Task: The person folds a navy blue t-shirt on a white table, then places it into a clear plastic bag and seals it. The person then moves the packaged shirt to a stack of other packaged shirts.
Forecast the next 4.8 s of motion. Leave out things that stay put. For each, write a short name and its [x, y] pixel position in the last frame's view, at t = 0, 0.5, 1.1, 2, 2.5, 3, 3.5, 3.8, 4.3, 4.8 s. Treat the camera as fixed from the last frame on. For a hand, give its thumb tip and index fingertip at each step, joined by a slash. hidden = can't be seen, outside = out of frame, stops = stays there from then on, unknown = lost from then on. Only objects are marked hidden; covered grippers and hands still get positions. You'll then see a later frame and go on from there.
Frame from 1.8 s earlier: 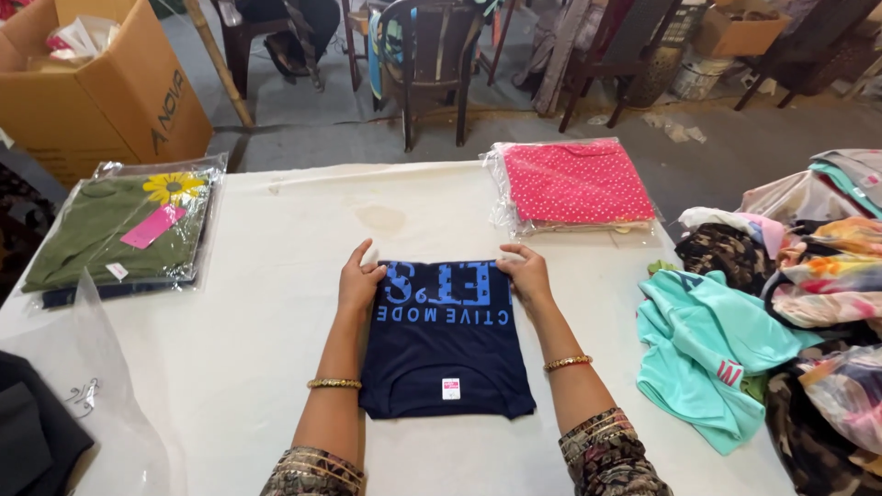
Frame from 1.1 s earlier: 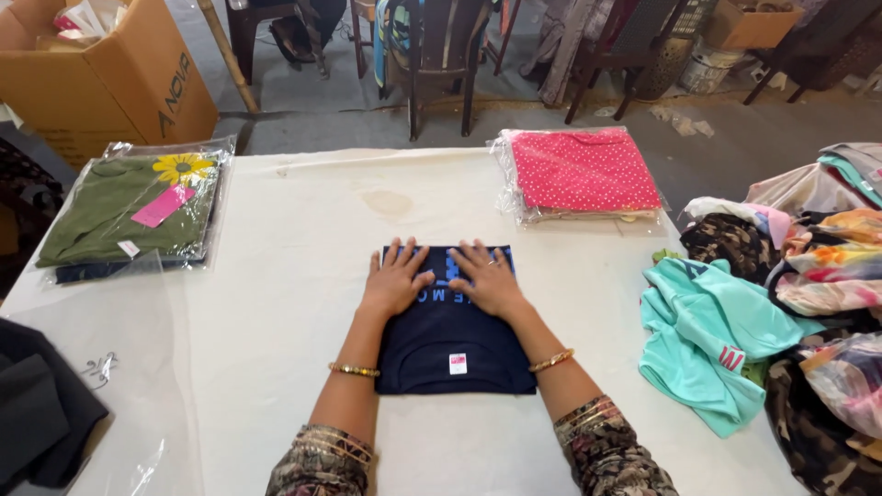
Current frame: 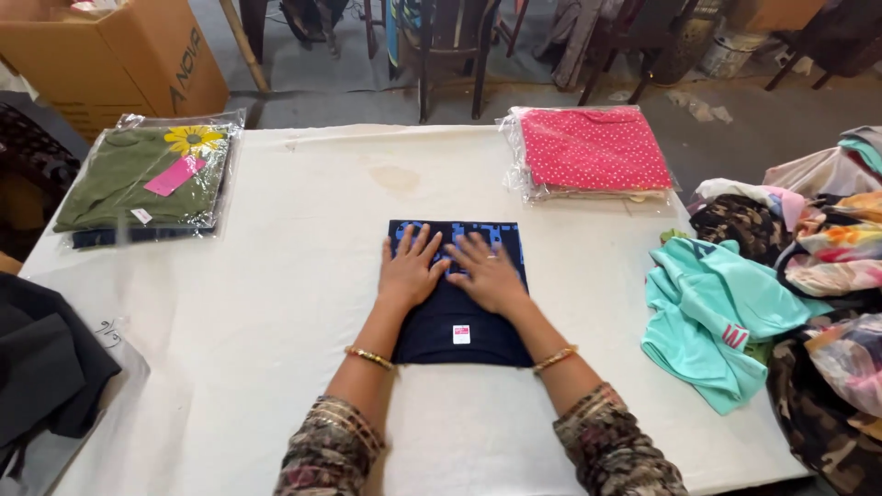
clear plastic bag: hidden hidden hidden [132, 382] [132, 382] [106, 401] [210, 356] [250, 353] [276, 345] [263, 343]
left hand: [447, 263]/[437, 233] [433, 234]/[423, 208] [383, 448]/[397, 398] [125, 451]/[110, 428] unknown
right hand: [449, 279]/[448, 245] [470, 243]/[477, 214] [532, 430]/[501, 380] [521, 318]/[525, 281] [527, 323]/[525, 293] [522, 322]/[520, 299] [522, 315]/[518, 293] [520, 311]/[521, 284] [495, 245]/[515, 207] [495, 258]/[504, 248]

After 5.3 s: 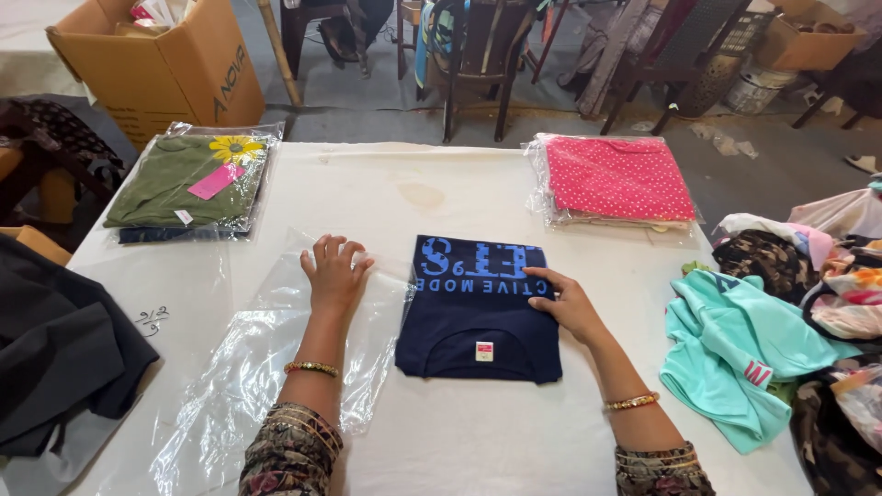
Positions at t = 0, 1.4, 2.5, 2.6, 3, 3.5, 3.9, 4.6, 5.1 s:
navy blue printed t-shirt: [478, 306] [594, 308] [594, 308] [594, 308] [594, 308] [589, 317] [588, 318] [582, 317] [587, 310]
clear plastic bag: [287, 351] [433, 291] [422, 276] [416, 279] [420, 278] [428, 280] stops
left hand: [371, 262]/[361, 252] [387, 213]/[384, 202] [432, 274]/[427, 241] [430, 270]/[423, 238] [481, 314]/[510, 296] [525, 293]/[523, 275] [545, 305]/[531, 261] [569, 300]/[565, 267] [587, 304]/[596, 281]
right hand: [530, 305]/[524, 271] [437, 232]/[441, 204] [465, 258]/[461, 231] [478, 294]/[471, 266] [512, 352]/[508, 335] [642, 310]/[667, 291] [628, 321]/[646, 276] [566, 323]/[599, 283] [570, 326]/[590, 286]

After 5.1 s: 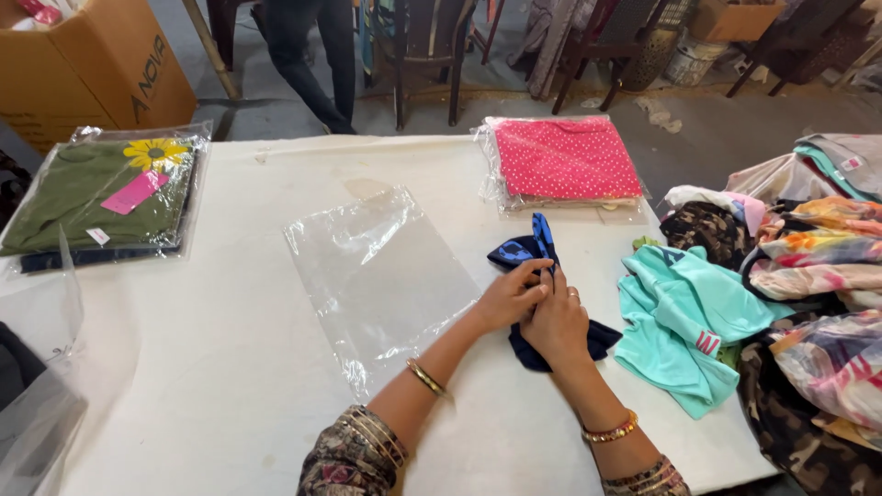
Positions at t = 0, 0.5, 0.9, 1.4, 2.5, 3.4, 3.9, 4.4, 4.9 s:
navy blue printed t-shirt: [543, 296] [544, 297] [510, 290] [460, 332] [445, 316] [442, 324] [447, 304] [447, 318] [451, 314]
clear plastic bag: [382, 287] [377, 276] [369, 273] [334, 281] [327, 253] [352, 256] [403, 214] [379, 245] [379, 245]
left hand: [542, 290]/[549, 266] [431, 362]/[454, 324] [429, 328]/[457, 313] [393, 321]/[410, 293] [389, 316]/[435, 263] [411, 293]/[427, 272] [446, 305]/[466, 285] [427, 373]/[467, 347] [445, 367]/[468, 354]
right hand: [529, 313]/[545, 271] [554, 303]/[547, 264] [534, 311]/[521, 268] [496, 350]/[460, 327] [457, 326]/[430, 296] [448, 336]/[418, 308] [456, 302]/[451, 276] [488, 320]/[493, 285] [508, 316]/[517, 302]

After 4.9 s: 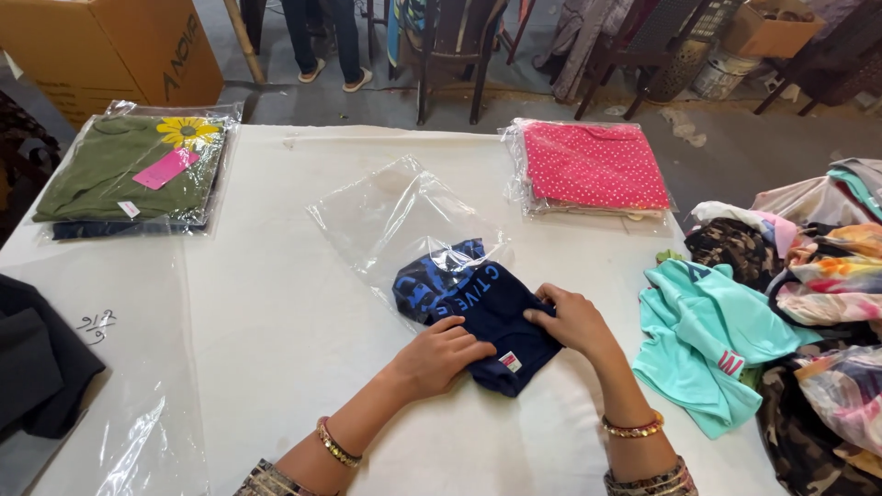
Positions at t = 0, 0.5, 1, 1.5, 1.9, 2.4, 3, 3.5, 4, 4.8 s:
navy blue printed t-shirt: [475, 311] [463, 309] [464, 306] [468, 288] [454, 250] [456, 263] [458, 273] [461, 274] stops
clear plastic bag: [409, 237] [409, 237] [427, 238] [447, 241] [450, 233] [448, 224] [455, 230] stops
left hand: [466, 364]/[490, 353] [486, 358]/[493, 349] [479, 349]/[487, 339] [478, 318]/[488, 317] [452, 281]/[461, 280] [431, 311]/[443, 307] [456, 309]/[465, 272] [456, 272]/[446, 242] [471, 308]/[453, 274] [474, 322]/[460, 289]
right hand: [530, 318]/[539, 304] [518, 313]/[516, 283] [516, 293]/[510, 289] [518, 314]/[506, 304] [513, 312]/[508, 311] [497, 303]/[498, 270] [469, 313]/[459, 286] [463, 276]/[472, 246] [445, 259]/[435, 228] [407, 238]/[407, 205]

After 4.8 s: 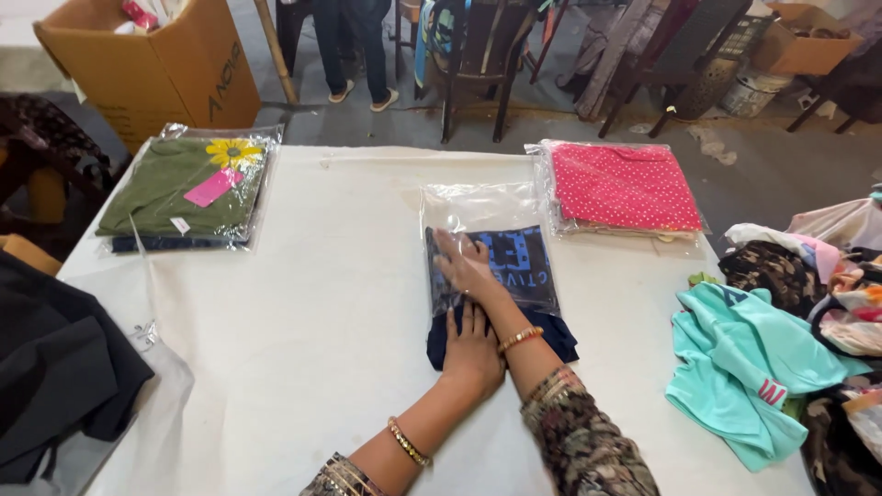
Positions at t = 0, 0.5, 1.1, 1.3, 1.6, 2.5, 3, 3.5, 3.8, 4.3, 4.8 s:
navy blue printed t-shirt: [495, 295] [490, 296] [488, 292] [491, 289] [489, 280] [491, 265] [494, 263] [494, 257] [491, 242] [480, 245] [479, 234]
left hand: [504, 348]/[489, 314] [470, 381]/[489, 340] [456, 344]/[470, 336] [455, 353]/[477, 336] [454, 331]/[469, 318] [465, 316]/[477, 296] [446, 313]/[460, 276] [451, 309]/[450, 282] [447, 305]/[444, 270] [439, 327]/[451, 290] [443, 330]/[457, 290]
right hand: [437, 261]/[438, 229] [552, 364]/[551, 338] [545, 347]/[537, 326] [546, 350]/[530, 323] [541, 339]/[529, 312] [528, 324]/[514, 291] [497, 324]/[486, 294] [455, 303]/[457, 272] [456, 280]/[455, 252] [447, 267]/[448, 239] [442, 254]/[448, 224]

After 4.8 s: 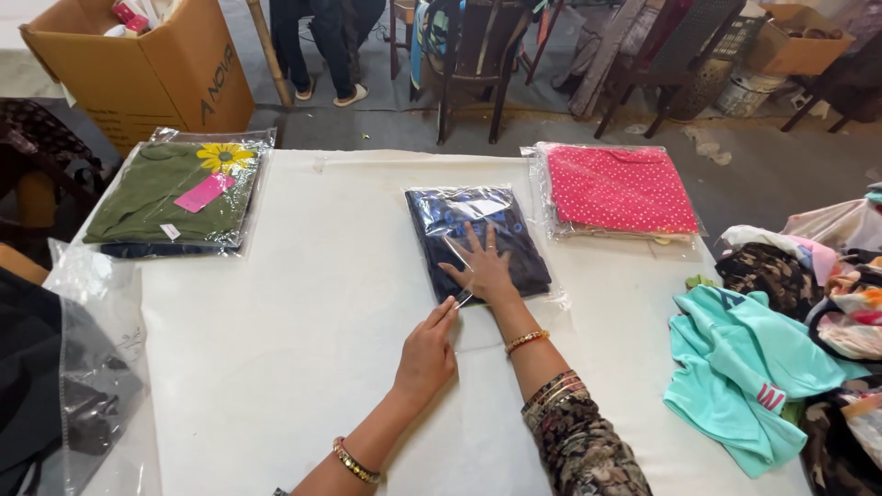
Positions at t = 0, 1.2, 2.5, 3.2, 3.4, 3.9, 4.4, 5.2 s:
navy blue printed t-shirt: [477, 245] [474, 258] [487, 263] [487, 275] [483, 289] stops
clear plastic bag: [480, 255] [476, 270] [488, 273] [487, 278] [483, 292] stops
left hand: [442, 346]/[456, 305] [446, 340]/[459, 309] [436, 331]/[430, 306] [416, 317]/[418, 317] [411, 354]/[422, 355] [487, 303]/[481, 268] [482, 308]/[475, 274] [443, 371]/[472, 319]
right hand: [440, 267]/[445, 236] [477, 278]/[489, 241] [567, 321]/[565, 300] [575, 322]/[578, 324] [565, 352]/[565, 352] [484, 338]/[494, 292] [480, 341]/[489, 298] [539, 359]/[505, 323]

